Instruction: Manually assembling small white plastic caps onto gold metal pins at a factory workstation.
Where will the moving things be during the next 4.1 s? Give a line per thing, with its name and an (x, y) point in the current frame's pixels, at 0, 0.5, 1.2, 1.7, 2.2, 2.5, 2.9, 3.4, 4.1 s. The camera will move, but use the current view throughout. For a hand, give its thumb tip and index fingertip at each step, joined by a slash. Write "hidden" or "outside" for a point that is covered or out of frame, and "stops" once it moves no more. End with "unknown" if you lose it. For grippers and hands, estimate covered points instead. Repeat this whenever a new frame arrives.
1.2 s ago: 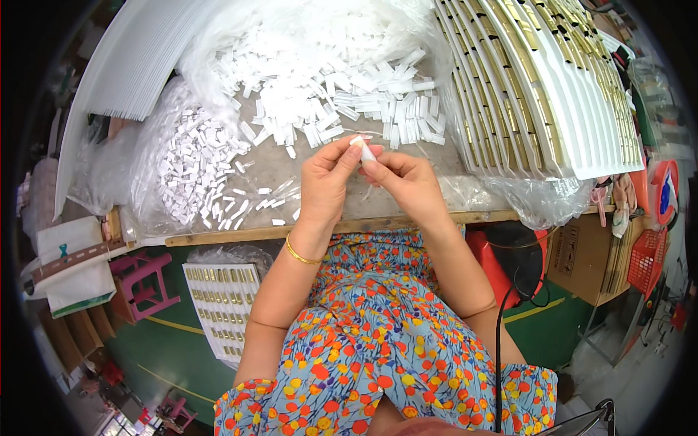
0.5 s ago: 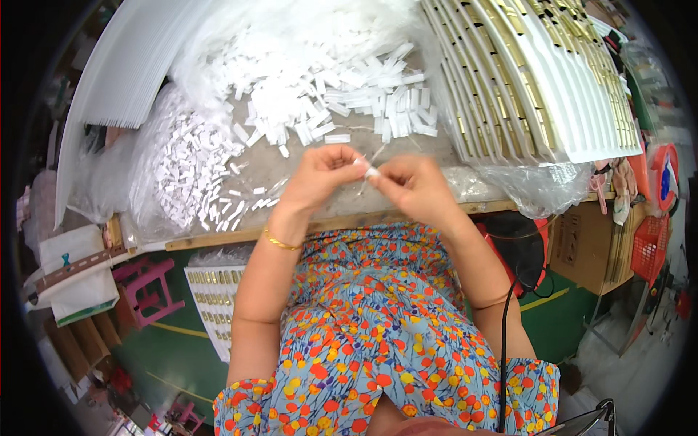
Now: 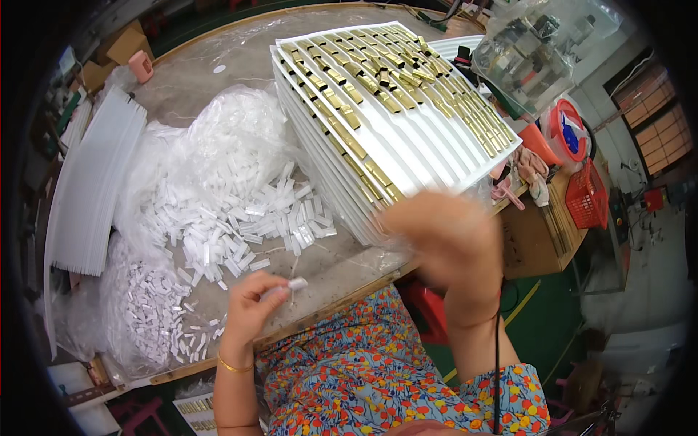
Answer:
white plastic cap: (296, 284) (296, 249) (289, 266) (291, 271) (289, 279) (277, 286) (282, 291) (286, 302) (269, 289)
gold metal pin: hidden hidden (301, 257) (302, 263) (302, 270) (299, 271) (299, 280) (302, 293) (286, 285)
left hand: (286, 293)/(285, 279) (291, 262)/(292, 252) (285, 277)/(285, 270) (286, 282)/(286, 276) (290, 286)/(288, 279) (286, 290)/(286, 280) (293, 295)/(293, 292) (298, 303)/(298, 301) (260, 299)/(260, 294)
right hand: (403, 231)/(390, 214) (410, 89)/(414, 83) (313, 255)/(304, 249) (310, 263)/(304, 260) (310, 270)/(305, 266) (307, 270)/(302, 265) (306, 281)/(300, 277) (309, 293)/(305, 290) (293, 283)/(290, 277)

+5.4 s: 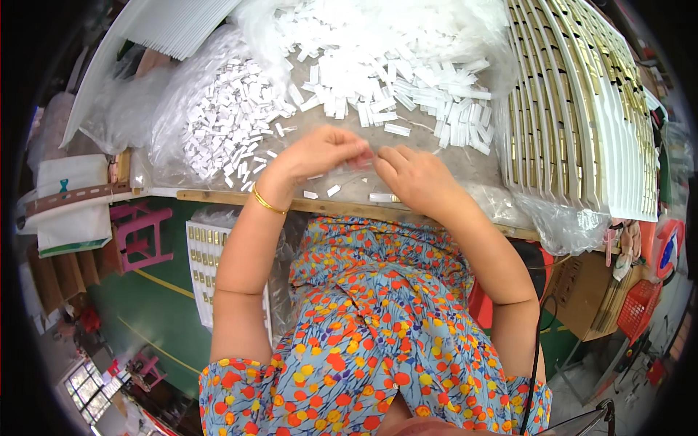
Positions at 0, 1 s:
left hand: (364, 143)/(365, 152) (405, 132)/(390, 126)
right hand: (389, 173)/(389, 169) (438, 133)/(436, 127)

